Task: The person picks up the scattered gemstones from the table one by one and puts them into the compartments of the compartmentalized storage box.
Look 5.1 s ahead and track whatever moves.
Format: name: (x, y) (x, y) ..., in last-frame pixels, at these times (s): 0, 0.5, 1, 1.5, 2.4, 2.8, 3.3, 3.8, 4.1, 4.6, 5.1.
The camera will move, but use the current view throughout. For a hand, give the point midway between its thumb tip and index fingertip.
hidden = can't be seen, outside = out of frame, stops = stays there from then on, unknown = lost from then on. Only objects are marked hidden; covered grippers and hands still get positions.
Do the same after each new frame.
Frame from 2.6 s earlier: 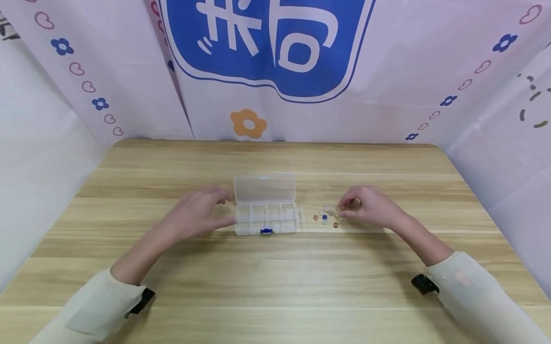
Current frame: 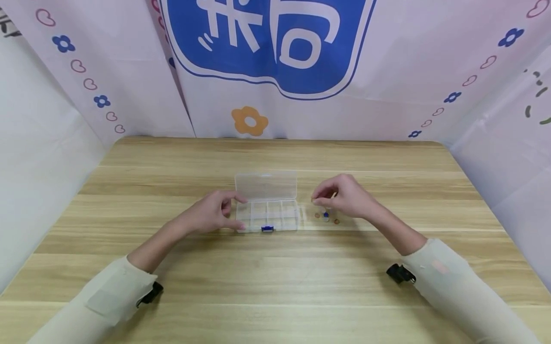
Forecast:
light amber gemstone: (313, 201) (299, 202) (288, 202) (281, 203) (262, 207) (253, 207) (246, 208) stops
right hand: (306, 202) (292, 203) (280, 203) (273, 204) (255, 208) (246, 208) (241, 209) (238, 210) (239, 210) (253, 205) (278, 200)

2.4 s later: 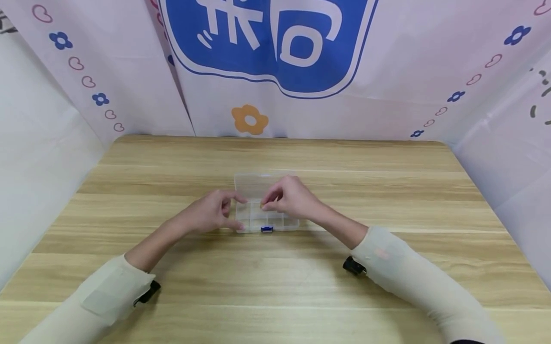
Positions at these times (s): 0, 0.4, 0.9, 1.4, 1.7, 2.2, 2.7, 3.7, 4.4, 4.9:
light amber gemstone: (262, 207) (253, 207) (245, 209) stops
right hand: (254, 208) (246, 209) (240, 209) (238, 210) (239, 210) (253, 205) (278, 200) (306, 203) (308, 216) (309, 217)

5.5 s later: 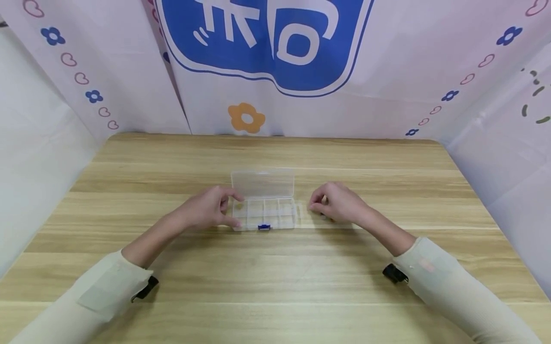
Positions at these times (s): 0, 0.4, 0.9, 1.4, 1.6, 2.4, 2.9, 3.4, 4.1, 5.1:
orange gemstone: (309, 207) (307, 203) (301, 200) (292, 202) (288, 203) (272, 206) (264, 206) (259, 208) (249, 210) (242, 212)
right hand: (304, 209) (301, 205) (294, 201) (285, 203) (280, 204) (265, 208) (257, 208) (253, 209) (242, 213) (234, 215)

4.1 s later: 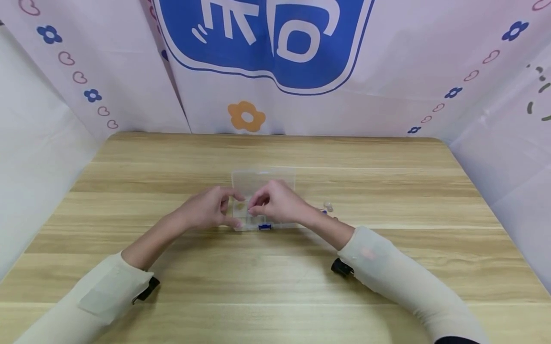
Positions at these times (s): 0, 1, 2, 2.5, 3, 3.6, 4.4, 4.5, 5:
orange gemstone: (249, 210) (242, 212) (243, 220) stops
right hand: (242, 213) (235, 215) (248, 206) (280, 199) (309, 197) (320, 202) (319, 202) (318, 200) (314, 197)

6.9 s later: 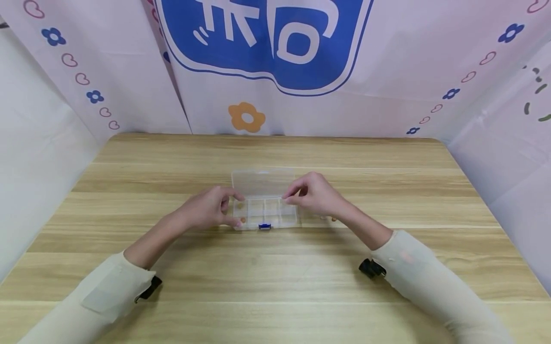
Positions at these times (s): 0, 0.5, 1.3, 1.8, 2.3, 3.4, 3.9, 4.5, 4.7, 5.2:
white translucent gemstone: (282, 201) (270, 201) (259, 202) stops
right hand: (278, 201) (264, 203) (253, 203) (250, 203) (261, 199) (309, 203) stops

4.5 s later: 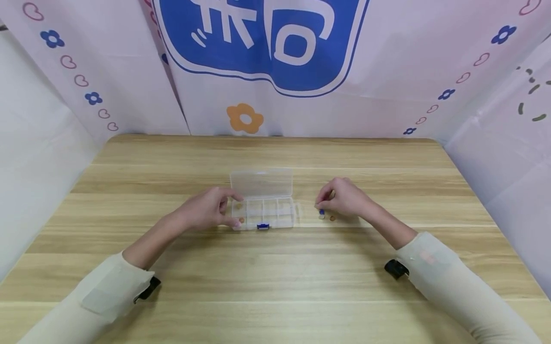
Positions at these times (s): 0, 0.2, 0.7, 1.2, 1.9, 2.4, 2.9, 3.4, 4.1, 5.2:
small pale clear gemstone: (317, 205) (317, 206) (314, 203) (311, 198) (305, 196) (301, 195) (294, 198) (283, 201) (273, 206) (258, 211)
right hand: (310, 207) (310, 207) (309, 205) (306, 200) (299, 199) (294, 198) (287, 199) (277, 203) (267, 208) (252, 213)

